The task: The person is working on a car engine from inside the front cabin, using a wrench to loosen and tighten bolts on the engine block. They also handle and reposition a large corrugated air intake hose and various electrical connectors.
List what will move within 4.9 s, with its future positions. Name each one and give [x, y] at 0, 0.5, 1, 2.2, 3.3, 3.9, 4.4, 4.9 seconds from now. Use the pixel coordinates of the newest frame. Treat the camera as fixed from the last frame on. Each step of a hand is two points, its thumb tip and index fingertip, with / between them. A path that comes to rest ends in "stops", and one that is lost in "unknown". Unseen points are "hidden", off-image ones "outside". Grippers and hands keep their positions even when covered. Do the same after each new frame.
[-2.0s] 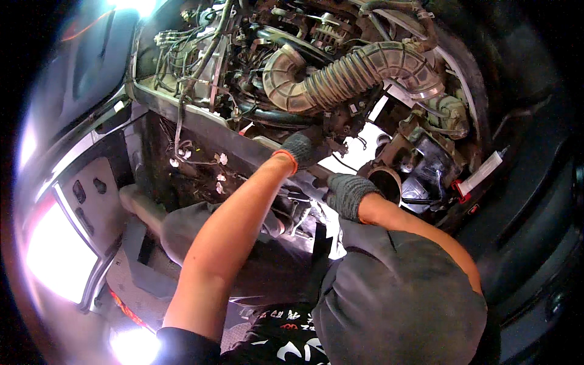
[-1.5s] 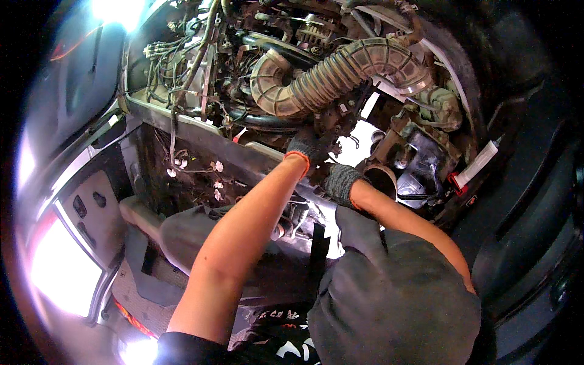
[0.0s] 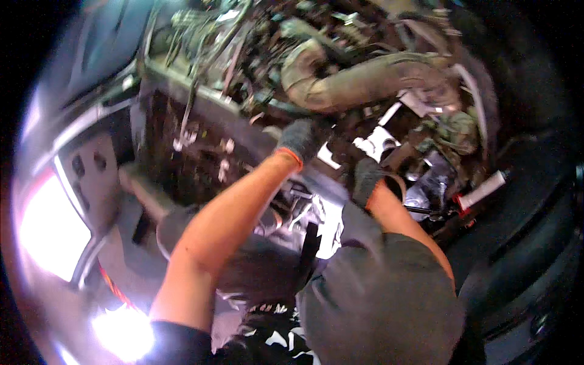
dark-handled pliers: hidden [302, 210] [321, 210] [300, 216] [319, 163] [315, 162] hidden hidden
left hand: [327, 132]/[325, 125] [291, 211]/[290, 210] [315, 222]/[313, 222] [307, 198]/[303, 196] [303, 193]/[298, 182] [316, 179]/[300, 189] [332, 163]/[321, 170] [330, 162]/[321, 169]
right hand: [355, 146]/[340, 145] [341, 147]/[322, 159] [357, 174]/[352, 147] [330, 204]/[319, 190] [302, 157]/[290, 164] [317, 136]/[297, 150] [325, 125]/[302, 133] [337, 122]/[307, 129]

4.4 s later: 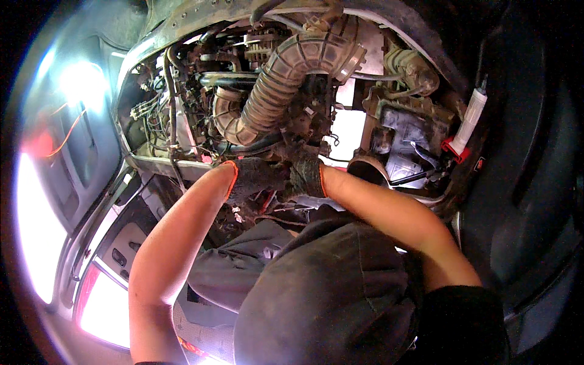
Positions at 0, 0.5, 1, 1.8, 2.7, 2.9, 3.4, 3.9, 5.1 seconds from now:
corrugated wiring harness with connectors: [173, 151] [173, 151] [173, 151] [173, 151] [173, 151] [173, 151] [173, 151] [173, 151] [190, 142]
dark-handled pliers: hidden hidden hidden hidden hidden hidden [287, 232] [266, 227] [266, 227]
left hand: [291, 181]/[285, 192] [292, 180]/[289, 189] [284, 184]/[283, 189] [302, 169]/[305, 176] [301, 181]/[300, 188] [282, 205]/[291, 201] [281, 238]/[278, 227] [271, 218]/[272, 209] [196, 183]/[196, 181]
right hand: [275, 150]/[262, 166] [274, 145]/[257, 163] [278, 140]/[259, 155] [288, 140]/[273, 155] [289, 145]/[273, 161] [281, 172]/[269, 195] [302, 226]/[309, 222] [317, 175]/[330, 171] [425, 164]/[432, 156]

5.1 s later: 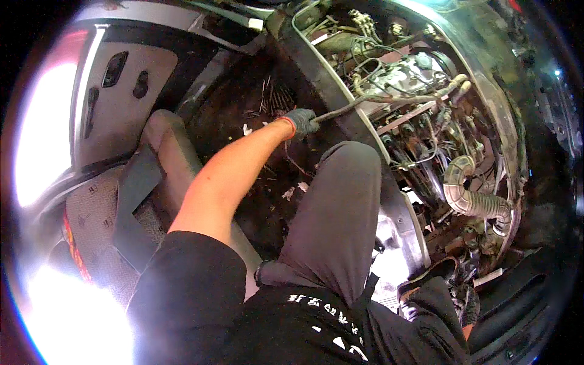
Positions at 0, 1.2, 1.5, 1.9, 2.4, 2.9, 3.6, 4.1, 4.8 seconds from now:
corrugated wiring harness with connectors: [358, 100] [397, 135] [394, 148] [399, 153] [376, 145] [381, 149] [382, 145] [389, 138] [378, 132]
left hand: [317, 128]/[310, 123] [375, 126]/[374, 122] [415, 128]/[414, 115] [410, 123]/[408, 113] [353, 86]/[349, 79] [349, 88]/[346, 85] [357, 92]/[355, 82] [386, 135]/[410, 121] [370, 131]/[397, 113]
right hand: [486, 284]/[483, 283] [466, 271]/[471, 251] [446, 278]/[441, 275] [409, 259]/[418, 247] [406, 157]/[406, 157] [405, 159]/[405, 151] [412, 146]/[414, 141] [412, 150]/[416, 137] [426, 143]/[426, 141]

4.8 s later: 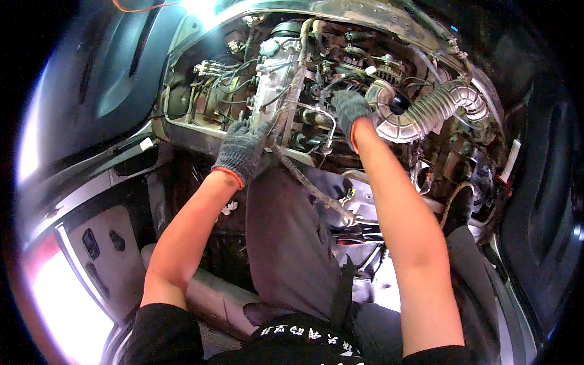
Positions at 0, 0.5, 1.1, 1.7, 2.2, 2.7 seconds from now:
corrugated wiring harness with connectors: [276, 148] [264, 151] [264, 158] [267, 145] [295, 116] [309, 100]
left hand: [267, 156]/[272, 121] [266, 150]/[258, 132] [268, 151]/[259, 135] [266, 146]/[260, 135] [281, 133]/[283, 106] [300, 115]/[296, 100]
right hand: [334, 109]/[334, 107] [327, 159]/[329, 151] [324, 151]/[327, 155] [325, 161]/[327, 154] [330, 140]/[333, 127] [387, 169]/[375, 163]

